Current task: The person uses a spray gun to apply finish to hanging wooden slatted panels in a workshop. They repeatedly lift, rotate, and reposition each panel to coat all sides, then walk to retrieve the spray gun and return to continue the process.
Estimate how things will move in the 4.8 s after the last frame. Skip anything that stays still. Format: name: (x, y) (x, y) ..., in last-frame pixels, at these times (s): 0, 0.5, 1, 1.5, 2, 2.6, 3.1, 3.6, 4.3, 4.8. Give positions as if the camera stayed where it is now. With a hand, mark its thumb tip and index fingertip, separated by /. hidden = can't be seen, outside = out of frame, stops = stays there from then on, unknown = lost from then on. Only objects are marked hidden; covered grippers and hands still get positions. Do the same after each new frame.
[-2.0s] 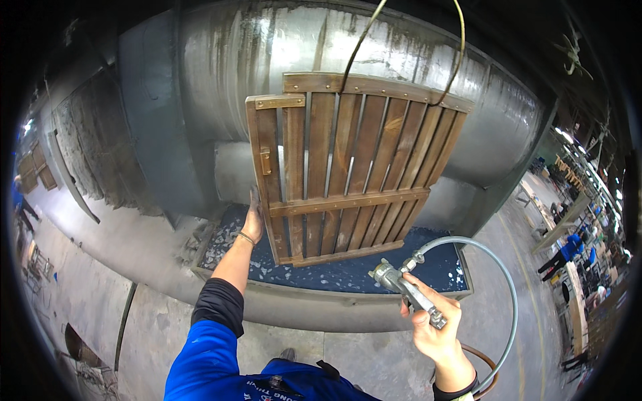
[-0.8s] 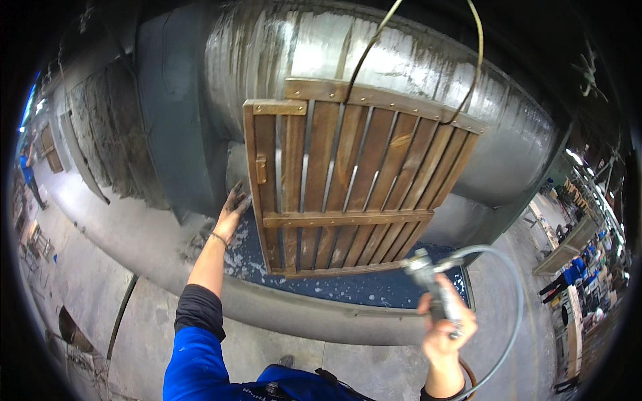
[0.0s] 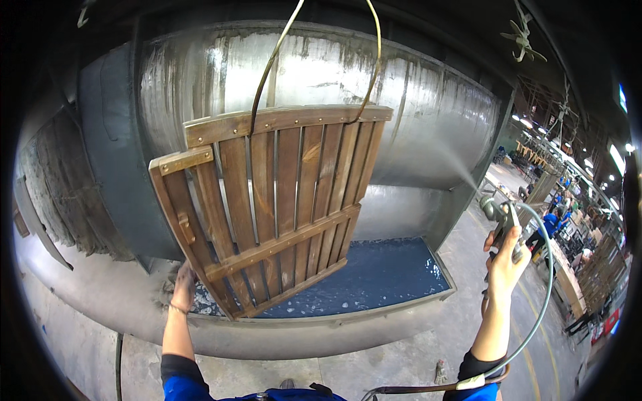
wooden slatted panel: (276, 206) (286, 228) (284, 180) (260, 172) (254, 173) (188, 213) (184, 244) (174, 224) (167, 213) (159, 215)
spray gun with hose: (504, 223) (507, 117) (285, 27) (241, 33) (527, 177) outside outside outside stops
left hand: (193, 266)/(198, 253) (309, 354)/(297, 327) (311, 286)/(275, 252) (293, 271)/(259, 240) (289, 254)/(257, 227) (222, 242)/(193, 224) (206, 246)/(173, 229) (215, 231)/(179, 217) (201, 234)/(180, 216) (195, 238)/(174, 220)
right hand: (515, 224)/(499, 219) (552, 113)/(500, 119) (258, 4)/(314, 61) (212, 26)/(263, 53) unknown

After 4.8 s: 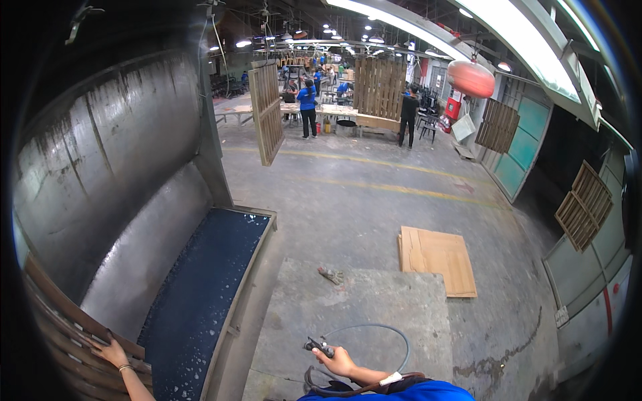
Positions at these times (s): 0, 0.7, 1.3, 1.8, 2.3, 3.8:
left hand: (102, 331)/(83, 336) (105, 334)/(86, 339) (104, 338)/(87, 346) (111, 350)/(91, 353) (121, 369)/(103, 379) unknown
right hand: (313, 350)/(321, 358) (317, 352)/(324, 360) (317, 351)/(324, 360) (319, 352)/(324, 361) (300, 367)/(302, 364) (240, 399)/(243, 395)

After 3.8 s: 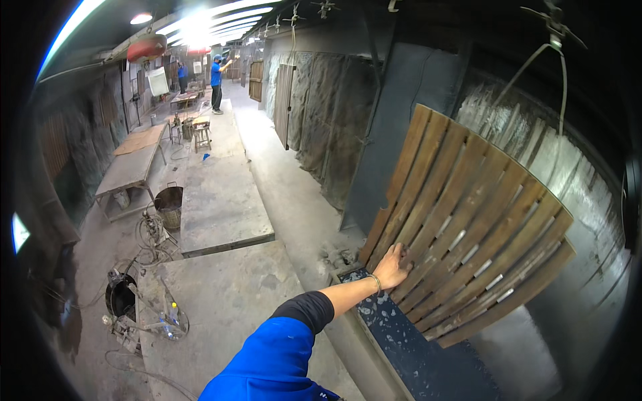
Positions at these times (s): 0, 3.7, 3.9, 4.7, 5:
wooden slatted panel: (466, 226) hidden (426, 201) (424, 188) (417, 184)
spray gun with hose: hidden outside outside (422, 345) (394, 349)
right hand: outside outside outside (416, 348)/(420, 346) (387, 350)/(389, 348)

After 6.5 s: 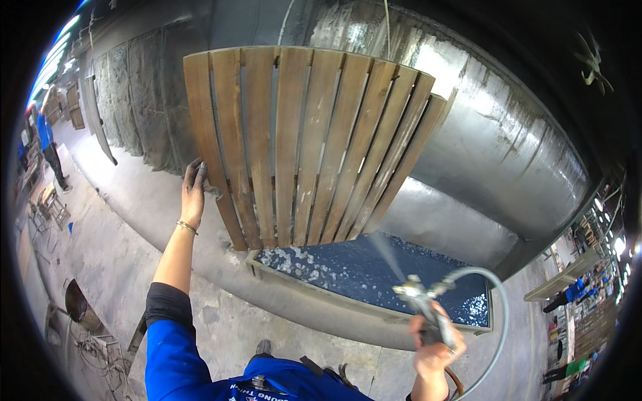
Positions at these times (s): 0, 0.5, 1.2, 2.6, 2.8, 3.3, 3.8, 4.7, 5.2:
wooden slatted panel: (306, 145) (286, 136) (270, 154) (293, 136) (293, 136) hidden hidden hidden hidden
spray gun with hose: (425, 306) (368, 316) (392, 336) (394, 359) (365, 384) outside outside (499, 399) outside
left hand: (202, 167)/(203, 161) (186, 171)/(189, 166) (235, 233)/(227, 222) (314, 325)/(313, 322) (310, 319)/(315, 317) (391, 358)/(390, 354) (443, 370)/(435, 373) (486, 354)/(483, 356) (486, 357)/(486, 359)
right hand: (438, 350)/(430, 303) (371, 343)/(373, 308) (405, 349)/(389, 340) (403, 364)/(386, 368) (370, 382)/(359, 386) outside outside (501, 397)/outside (501, 399)/outside

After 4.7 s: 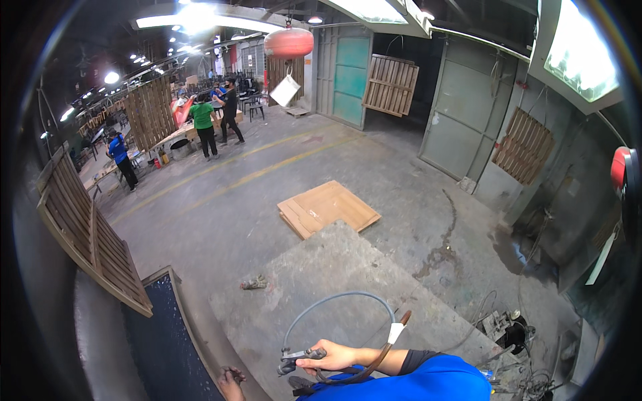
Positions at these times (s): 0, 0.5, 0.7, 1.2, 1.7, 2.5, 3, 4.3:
spray gun with hose: (299, 358) (292, 336) (300, 320) (316, 300) (313, 297) (316, 302) (317, 299) (372, 320)
left hand: (228, 368)/(233, 368) (227, 355)/(230, 357) (230, 346)/(236, 349) (244, 328)/(248, 330) (243, 329)/(244, 326) (247, 335)/(244, 325) (250, 333)/(246, 323) (359, 339)/(361, 337)
right hand: (298, 363)/(314, 372) (289, 339)/(304, 350) (298, 323)/(309, 334) (314, 301)/(323, 314) (312, 300)/(322, 311) (315, 304)/(322, 315) (316, 298)/(324, 313) (369, 319)/(372, 324)

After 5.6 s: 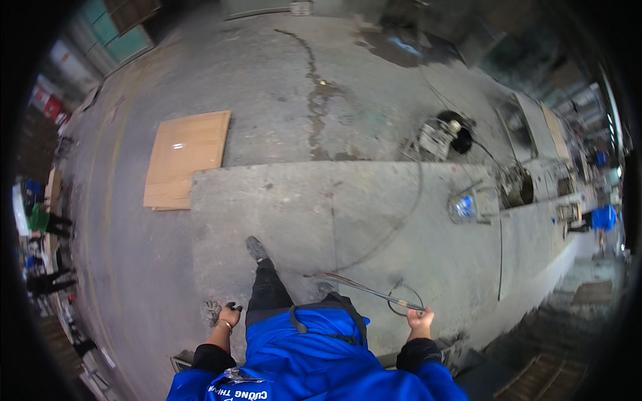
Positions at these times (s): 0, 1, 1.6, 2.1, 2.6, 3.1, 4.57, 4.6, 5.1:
gray-green metal sliding door: (261, 7) (261, 7) (261, 7) (261, 7) (261, 7) (261, 7) outside outside hidden
left hand: (241, 307)/(234, 303) (209, 128)/(206, 134) (219, 100)/(218, 103) (199, 15)/(197, 14) outside outside outside stops
right hand: (428, 307)/(415, 307) (321, 112)/(322, 118) (315, 49)/(323, 51) (260, 11)/(265, 11) outside outside unknown

